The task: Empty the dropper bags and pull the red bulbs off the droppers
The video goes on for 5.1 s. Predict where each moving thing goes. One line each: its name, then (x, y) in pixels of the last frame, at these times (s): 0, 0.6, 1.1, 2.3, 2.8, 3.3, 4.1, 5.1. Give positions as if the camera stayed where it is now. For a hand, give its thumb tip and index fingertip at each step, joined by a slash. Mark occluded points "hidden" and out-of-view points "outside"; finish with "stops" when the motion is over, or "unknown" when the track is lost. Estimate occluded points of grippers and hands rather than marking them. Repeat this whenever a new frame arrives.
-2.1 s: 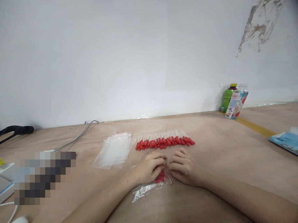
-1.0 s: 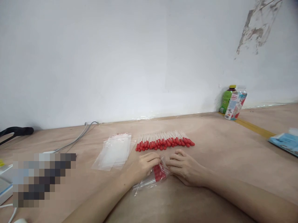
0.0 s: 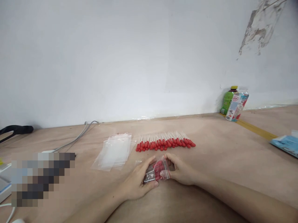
clear zip bag: (156, 171) (158, 171) (159, 171) (158, 172) (156, 174) (158, 173) (156, 172) (118, 141)
small bunch of red-bulb droppers: (157, 168) (164, 162) (175, 158) (182, 142) hidden hidden hidden hidden
small bunch of red-bulb droppers: (156, 177) (157, 177) (157, 176) (157, 176) (158, 177) (167, 165) (165, 133) hidden
left hand: (156, 184)/(155, 157) (156, 185)/(156, 160) (156, 185)/(156, 161) (156, 185)/(156, 161) (156, 180)/(158, 161) (156, 186)/(157, 160) (163, 188)/(171, 172) (117, 139)/(113, 137)
right hand: (162, 174)/(162, 166) (169, 163)/(166, 161) (178, 153)/(178, 151) (181, 145)/(181, 143) (165, 184)/(166, 179) (169, 169)/(170, 164) (167, 134)/(164, 132) (176, 157)/(174, 158)

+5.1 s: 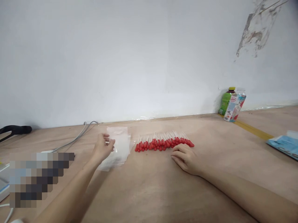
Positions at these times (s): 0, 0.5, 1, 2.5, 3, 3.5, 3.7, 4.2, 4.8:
clear zip bag: (117, 141) (119, 150) (113, 152) stops
red dropper bulb: (137, 148) (137, 148) hidden (155, 165) (156, 165) (154, 163) (154, 164) (138, 150) (133, 157)
clear dropper tube: hidden hidden hidden (161, 164) (161, 165) (159, 163) (160, 164) (162, 157) (152, 155)
left hand: (116, 140)/(112, 137) (119, 144)/(117, 141) (146, 146)/(145, 145) (157, 163)/(158, 164) (157, 164)/(157, 167) (154, 165)/(156, 164) (153, 165)/(156, 166) (138, 152)/(142, 149) (137, 158)/(135, 158)
right hand: (175, 157)/(172, 158) (173, 159)/(168, 159) (172, 159)/(166, 157) (160, 164)/(161, 165) (161, 164)/(166, 169) (163, 165)/(159, 164) (163, 166)/(158, 164) (168, 158)/(162, 156) (155, 159)/(154, 162)

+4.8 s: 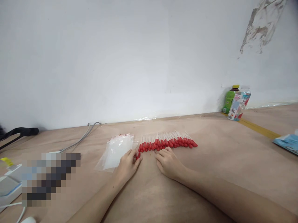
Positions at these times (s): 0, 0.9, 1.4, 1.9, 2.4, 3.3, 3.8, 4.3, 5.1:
clear dropper tube: (156, 155) (159, 164) stops
red dropper bulb: hidden hidden (156, 160) (159, 164) (159, 164) (160, 166) (160, 168) hidden hidden
clear dropper tube: hidden hidden (165, 160) (165, 163) (164, 164) (165, 166) (165, 168) (167, 165) (160, 154)
left hand: (140, 157)/(138, 158) (143, 142)/(141, 146) (150, 163)/(151, 162) (162, 167)/(164, 160) (162, 165)/(166, 160) (162, 167)/(165, 164) (160, 167)/(165, 166) (153, 163)/(154, 166) (138, 145)/(135, 147)
right hand: (158, 159)/(158, 162) (171, 158)/(169, 156) (169, 164)/(163, 149) (167, 164)/(161, 159) (167, 166)/(160, 161) (167, 168)/(163, 168) (168, 169)/(162, 167) (176, 165)/(168, 163) (164, 156)/(163, 160)

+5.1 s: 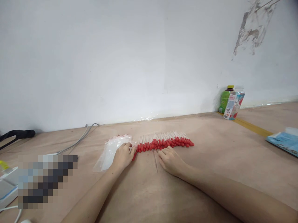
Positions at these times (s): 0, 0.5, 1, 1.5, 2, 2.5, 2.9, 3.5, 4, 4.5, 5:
clear dropper tube: (158, 154) (154, 154) hidden hidden hidden hidden hidden hidden (153, 162) (153, 162) hidden
red dropper bulb: hidden hidden hidden (152, 160) (155, 163) (158, 164) (158, 167) (158, 169) (141, 156) hidden hidden
clear dropper tube: hidden hidden hidden (161, 156) (164, 163) (162, 164) (162, 167) (164, 169) (169, 161) (159, 155) (156, 161)
left hand: (135, 145)/(133, 148) (154, 138)/(150, 143) (153, 138)/(151, 143) (149, 162)/(149, 161) (157, 168)/(158, 159) (159, 165)/(163, 160) (160, 168)/(163, 166) (159, 171)/(160, 171) (139, 156)/(142, 155) (133, 148)/(132, 147) (141, 142)/(137, 147)
right hand: (161, 156)/(161, 160) (157, 160)/(158, 161) (159, 159)/(158, 158) (170, 162)/(165, 147) (167, 164)/(161, 160) (164, 167)/(157, 161) (166, 169)/(161, 168) (171, 169)/(163, 168) (174, 162)/(169, 159) (163, 157)/(159, 157) (152, 166)/(153, 157)

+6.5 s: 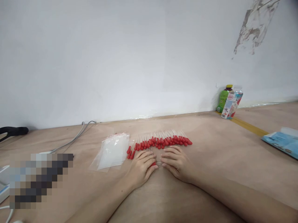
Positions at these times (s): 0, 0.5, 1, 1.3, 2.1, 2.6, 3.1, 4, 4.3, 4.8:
red dropper bulb: (154, 164) (156, 166) (156, 168) (154, 168) hidden hidden (125, 152) stops
clear dropper tube: (160, 163) (160, 165) (160, 168) (161, 169) (157, 154) (157, 161) (157, 161) hidden hidden hidden
red dropper bulb: (136, 147) (136, 147) (136, 147) (136, 147) (136, 147) (143, 150) (150, 154) (157, 163) (157, 165) (158, 167)
clear dropper tube: hidden hidden hidden hidden hidden hidden (160, 150) (161, 163) (161, 164) (162, 167)
left hand: (158, 166)/(159, 161) (157, 166)/(160, 162) (156, 169)/(158, 169) (153, 167)/(154, 167) (131, 143)/(129, 144) (135, 144)/(133, 148) (145, 156)/(147, 156) (158, 164)/(160, 162) (158, 165)/(161, 163) (157, 167)/(159, 168)
right hand: (164, 164)/(160, 161) (163, 168)/(156, 163) (168, 168)/(159, 166) (172, 167)/(163, 164) (162, 159)/(157, 159) (161, 158)/(158, 156) (167, 158)/(165, 142) (163, 165)/(157, 161) (163, 167)/(158, 165) (168, 167)/(160, 164)

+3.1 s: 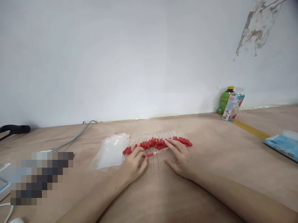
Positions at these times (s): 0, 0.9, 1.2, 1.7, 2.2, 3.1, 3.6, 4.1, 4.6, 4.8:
red dropper bulb: (149, 155) (156, 164) (157, 166) (157, 168) (156, 169) (122, 146) (121, 148) hidden hidden hidden
clear dropper tube: (160, 151) (160, 164) (160, 165) (161, 168) (162, 169) (163, 153) (156, 160) (157, 162) stops
dropper with red bulb: hidden (136, 145) (136, 145) (136, 145) (136, 145) (136, 145) (136, 145) (137, 145) (137, 144) (134, 133)
left hand: (144, 157)/(146, 156) (158, 165)/(160, 163) (158, 166)/(161, 165) (157, 168)/(158, 169) (156, 170)/(157, 172) (125, 144)/(126, 140) (126, 144)/(126, 150) (136, 142)/(133, 144) (136, 142)/(133, 146) (134, 137)/(132, 141)
right hand: (166, 159)/(165, 143) (162, 166)/(157, 162) (163, 168)/(157, 166) (168, 168)/(159, 165) (171, 169)/(162, 166) (170, 156)/(165, 154) (158, 163)/(157, 162) (159, 162)/(158, 156) (168, 160)/(166, 158) (169, 159)/(166, 154)

